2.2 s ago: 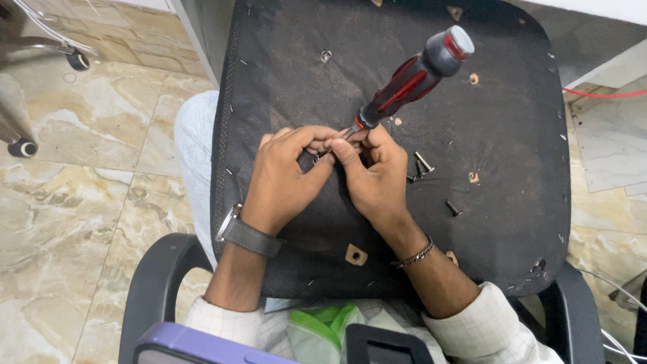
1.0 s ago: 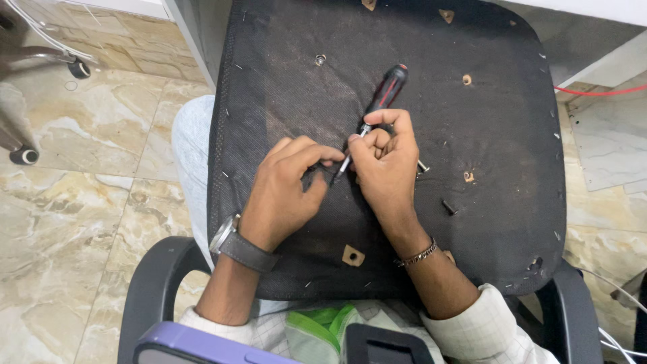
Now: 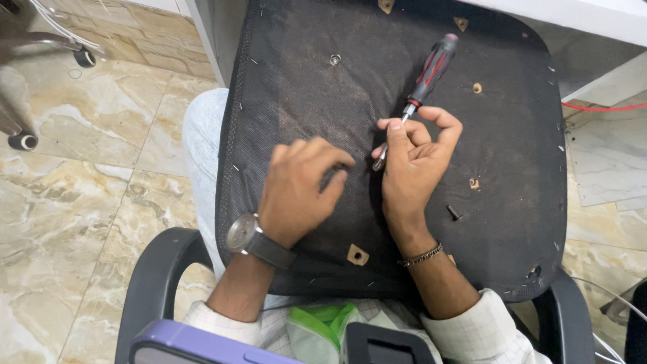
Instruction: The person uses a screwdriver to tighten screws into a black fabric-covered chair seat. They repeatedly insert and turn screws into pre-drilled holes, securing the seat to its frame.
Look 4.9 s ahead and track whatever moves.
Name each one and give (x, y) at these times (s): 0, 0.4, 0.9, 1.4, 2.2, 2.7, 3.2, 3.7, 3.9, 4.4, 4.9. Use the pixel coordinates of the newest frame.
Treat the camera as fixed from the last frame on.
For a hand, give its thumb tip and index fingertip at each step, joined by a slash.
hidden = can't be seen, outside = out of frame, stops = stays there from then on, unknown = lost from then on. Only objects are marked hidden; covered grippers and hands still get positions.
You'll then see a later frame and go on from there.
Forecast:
red and black screwdriver: (423, 89) (423, 74) (433, 73) (462, 117) (457, 131) (404, 4) (410, 48) (400, 58) (402, 71) (408, 78) (405, 76)
black fabric chair seat: (396, 150) (396, 150) (396, 149) (401, 150) (398, 147) (405, 159) stops
left hand: (343, 176)/(348, 163) (322, 96)/(328, 91) (342, 25)/outside (290, 47)/(232, 52) (264, 73)/(208, 62) (350, 77)/(347, 67) (343, 95)/(335, 90) (341, 98)/(339, 83) (337, 90)/(335, 75) (339, 79)/(333, 71) (341, 79)/(335, 66)
right hand: (397, 119)/(421, 109) (398, 116)/(411, 94) (409, 111)/(404, 95) (403, 119)/(415, 106) (391, 125)/(397, 116) (365, 32)/(377, 15) (356, 69)/(368, 43) (350, 77)/(368, 44) (350, 75)/(362, 46) (361, 74)/(370, 47) (360, 72)/(363, 53)

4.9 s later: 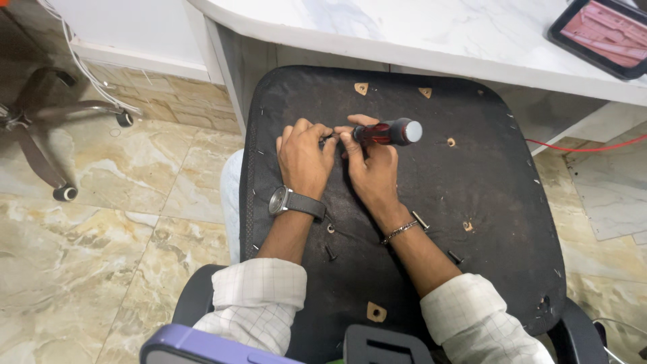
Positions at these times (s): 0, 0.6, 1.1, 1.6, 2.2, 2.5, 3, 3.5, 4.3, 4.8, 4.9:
red and black screwdriver: (378, 133) (373, 122) (362, 119) (366, 120) (340, 77) (330, 94) (329, 97) (333, 84) (351, 93) (329, 98) (336, 95)
left hand: (334, 140)/(328, 132) (332, 143)/(326, 136) (331, 136)/(324, 132) (331, 139)/(324, 135) (329, 140)/(324, 139) (324, 138)/(320, 135) (321, 138)/(316, 134) (323, 140)/(317, 136) (323, 138)/(316, 141) stops
right hand: (344, 134)/(346, 121) (343, 130)/(348, 118) (339, 128)/(342, 116) (339, 130)/(343, 120) (326, 115)/(332, 120) (323, 125)/(330, 129) (318, 124)/(330, 128) stops

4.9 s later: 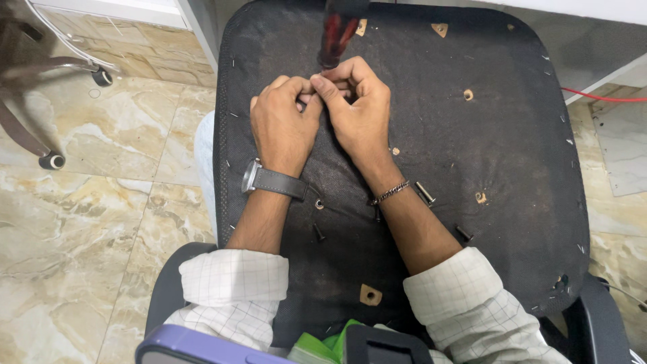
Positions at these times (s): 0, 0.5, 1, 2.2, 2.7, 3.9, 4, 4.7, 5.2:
red and black screwdriver: (337, 37) (343, 34) (338, 37) (354, 27) (335, 67) (366, 53) (364, 53) (359, 77) (386, 66)
left hand: (320, 90)/(310, 99) (318, 91)/(312, 94) (315, 89)/(318, 74) (320, 80)/(320, 78) (320, 85)/(308, 84) (321, 90)/(310, 93) (319, 90)/(308, 93) (320, 99)/(316, 87) (329, 98)/(307, 90)
right hand: (316, 77)/(324, 78) (317, 78)/(325, 75) (315, 81)/(319, 75) (322, 75)/(327, 72) (308, 87)/(311, 78) (321, 85)/(326, 66) (322, 83)/(327, 62) (322, 84)/(327, 72) (332, 79)/(338, 69)

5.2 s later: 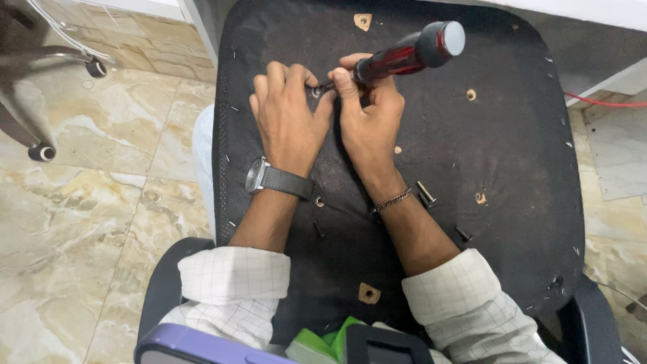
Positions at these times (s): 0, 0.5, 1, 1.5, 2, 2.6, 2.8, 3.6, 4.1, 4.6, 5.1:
red and black screwdriver: (392, 62) (389, 60) (391, 61) (385, 61) (403, 63) (411, 66) (412, 66) (411, 63) (409, 62) (407, 62) (417, 68)
left hand: (332, 93)/(311, 83) (333, 96)/(314, 84) (334, 93)/(313, 82) (335, 88)/(313, 85) (324, 87)/(313, 82) (323, 87)/(309, 83) (324, 83)/(312, 80) (322, 83)/(316, 75) (328, 84)/(311, 81) (323, 95)/(314, 86) (330, 84)/(318, 80)
right hand: (337, 73)/(344, 63) (335, 73)/(340, 69) (336, 74)/(340, 70) (333, 74)/(337, 73) (344, 70)/(347, 69) (352, 65)/(352, 64) (352, 66)/(352, 66) (350, 66)/(349, 65) (354, 63)/(352, 64) (347, 66)/(348, 64) (357, 62)/(356, 62)

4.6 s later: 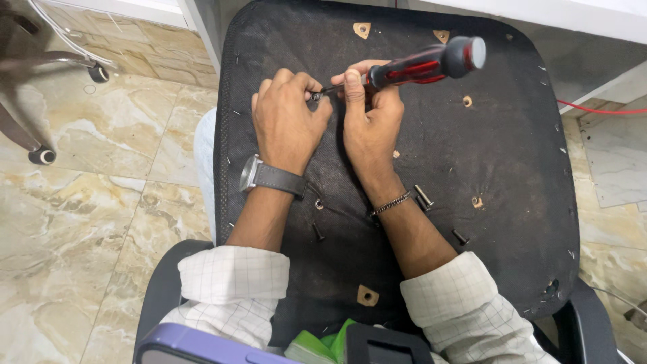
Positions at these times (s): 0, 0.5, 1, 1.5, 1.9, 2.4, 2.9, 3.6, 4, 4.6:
red and black screwdriver: (406, 71) (416, 77) (420, 81) (407, 68) (409, 64) (409, 61) (428, 71) (448, 195) (416, 179) (388, 122)
small metal insert nut: (315, 96) (318, 95) (321, 94) (324, 93) (318, 89) (328, 90) (301, 116) (319, 206) (314, 194) (318, 189)
left hand: (324, 102)/(316, 93) (331, 91)/(319, 87) (320, 111)/(316, 85) (331, 97)/(323, 88) (320, 97)/(316, 80) (332, 96)/(325, 83) (308, 124)/(300, 115) (328, 214)/(321, 199) (317, 203)/(313, 190) (325, 195)/(315, 188)
right hand: (348, 73)/(349, 72) (358, 71)/(356, 70) (363, 74)/(362, 74) (354, 73)/(353, 74) (354, 73)/(354, 73) (355, 74)/(355, 74) (367, 93)/(368, 90) (387, 206)/(384, 197) (357, 195)/(351, 187) (350, 166)/(356, 164)

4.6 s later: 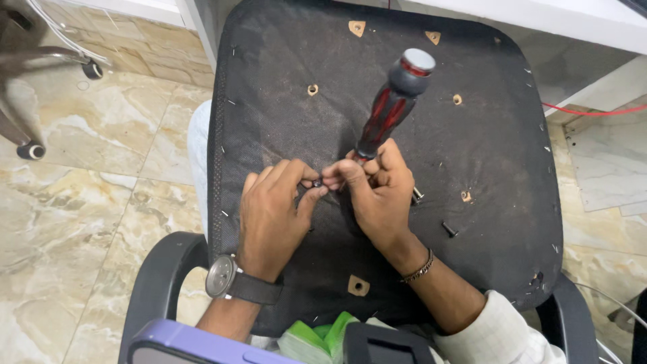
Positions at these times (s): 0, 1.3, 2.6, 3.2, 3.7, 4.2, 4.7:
red and black screwdriver: (384, 116) (384, 84) (385, 113) (366, 113) (363, 100) stops
left hand: (323, 189)/(313, 182) (324, 191)/(317, 178) (326, 196)/(320, 185) (332, 191)/(318, 185) (334, 197)/(323, 186) (336, 194)/(329, 180) (336, 195)/(326, 178)
right hand: (348, 160)/(353, 158) (344, 123)/(340, 123) (338, 154)/(335, 144) (338, 159)/(322, 156) (339, 152)/(324, 148) (334, 151)/(332, 153) (334, 154)/(332, 153)

